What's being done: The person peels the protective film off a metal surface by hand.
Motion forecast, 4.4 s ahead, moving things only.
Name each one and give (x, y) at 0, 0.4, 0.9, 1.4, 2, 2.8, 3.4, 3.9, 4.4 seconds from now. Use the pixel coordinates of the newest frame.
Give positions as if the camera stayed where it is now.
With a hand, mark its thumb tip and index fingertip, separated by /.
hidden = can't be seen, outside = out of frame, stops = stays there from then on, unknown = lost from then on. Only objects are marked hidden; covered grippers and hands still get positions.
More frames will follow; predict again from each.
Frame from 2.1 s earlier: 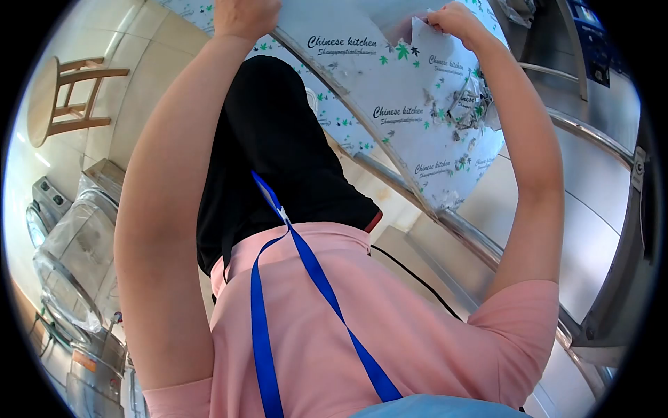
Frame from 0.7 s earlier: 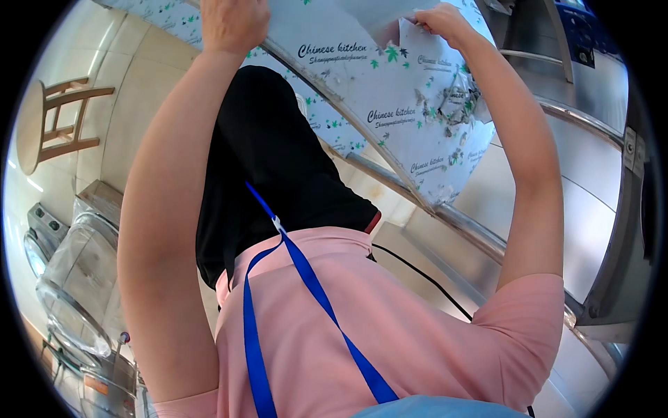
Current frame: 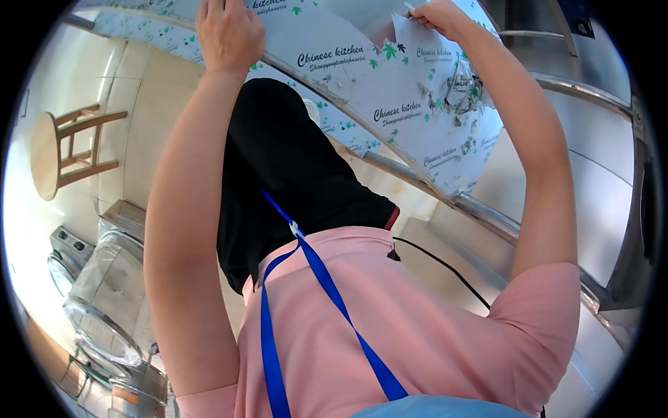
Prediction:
white leaf-printed protective film: (413, 39) (410, 39) (408, 40) (404, 39) (424, 40) (428, 44) (429, 37) (427, 39) (430, 58)
left hand: (241, 6)/outside (244, 6)/outside (243, 8)/outside (245, 9)/outside (409, 25)/(406, 17) (415, 20)/(411, 20) (413, 24)/(415, 23) (415, 25)/(413, 24) (419, 40)/(412, 36)
right hand: (408, 11)/(418, 21) (405, 7)/(417, 17) (405, 18)/(413, 24) (419, 21)/(422, 33) (423, 20)/(422, 22) (423, 21)/(423, 21) (430, 31)/(429, 25) (422, 29)/(424, 28) (425, 40)/(423, 30)

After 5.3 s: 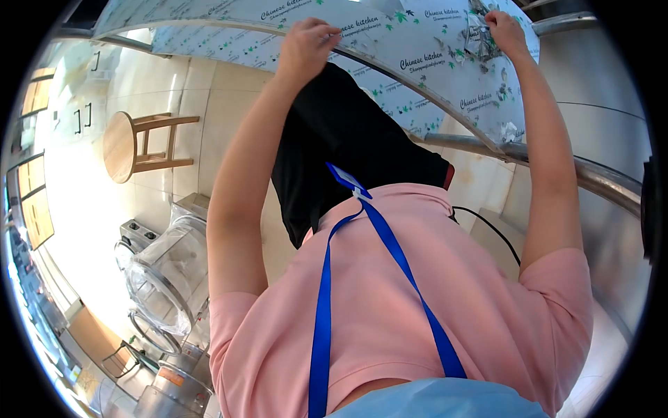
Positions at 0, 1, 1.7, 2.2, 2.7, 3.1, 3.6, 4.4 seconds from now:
white leaf-printed protective film: (423, 15) (428, 35) (429, 43) (428, 40) (410, 27) (416, 22) (414, 22) (398, 9)
left hand: (337, 36)/(337, 32) (355, 49)/(353, 48) (356, 47)/(355, 50) (320, 10)/(320, 7) (313, 14)/outside (312, 13)/(313, 3) (309, 15)/(315, 2) (288, 15)/(285, 4)
right hand: (488, 20)/(490, 19) (372, 53)/(375, 51) (364, 52)/(380, 53) (369, 51)/(374, 49) (366, 54)/(370, 54) (373, 42)/(378, 42) (363, 49)/(373, 48) (347, 45)/(353, 43)

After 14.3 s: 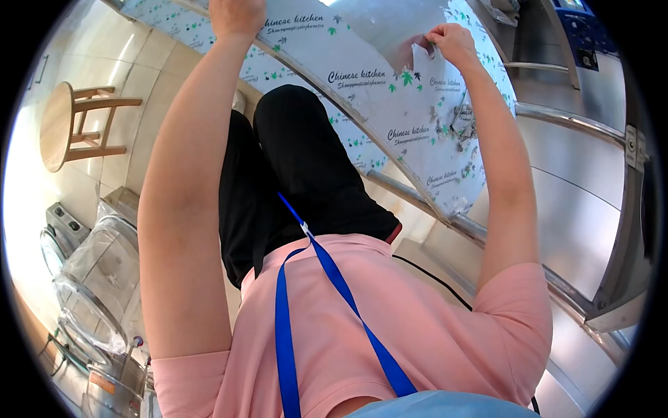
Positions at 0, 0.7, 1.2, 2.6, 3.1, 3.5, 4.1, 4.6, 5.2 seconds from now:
right hand: (425, 33)/(429, 34) (427, 32)/(432, 34) (428, 37)/(431, 35) (434, 34)/(432, 36) (429, 48)/(432, 47) (429, 51)/(432, 52) (427, 50)/(431, 48) (430, 49)/(435, 50) (432, 56)/(435, 55)

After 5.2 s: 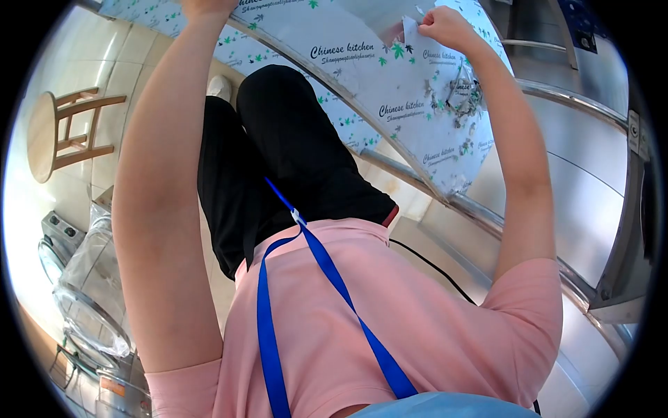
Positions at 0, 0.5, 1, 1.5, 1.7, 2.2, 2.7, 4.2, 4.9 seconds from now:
white leaf-printed protective film: (419, 38) (404, 49) stops
right hand: (424, 29)/(428, 27) (381, 72)/(385, 53) (371, 88)/(376, 66) (367, 91)/(373, 67) (364, 99)/(372, 74) (377, 98)/(379, 75) (370, 74)/(387, 56) outside outside

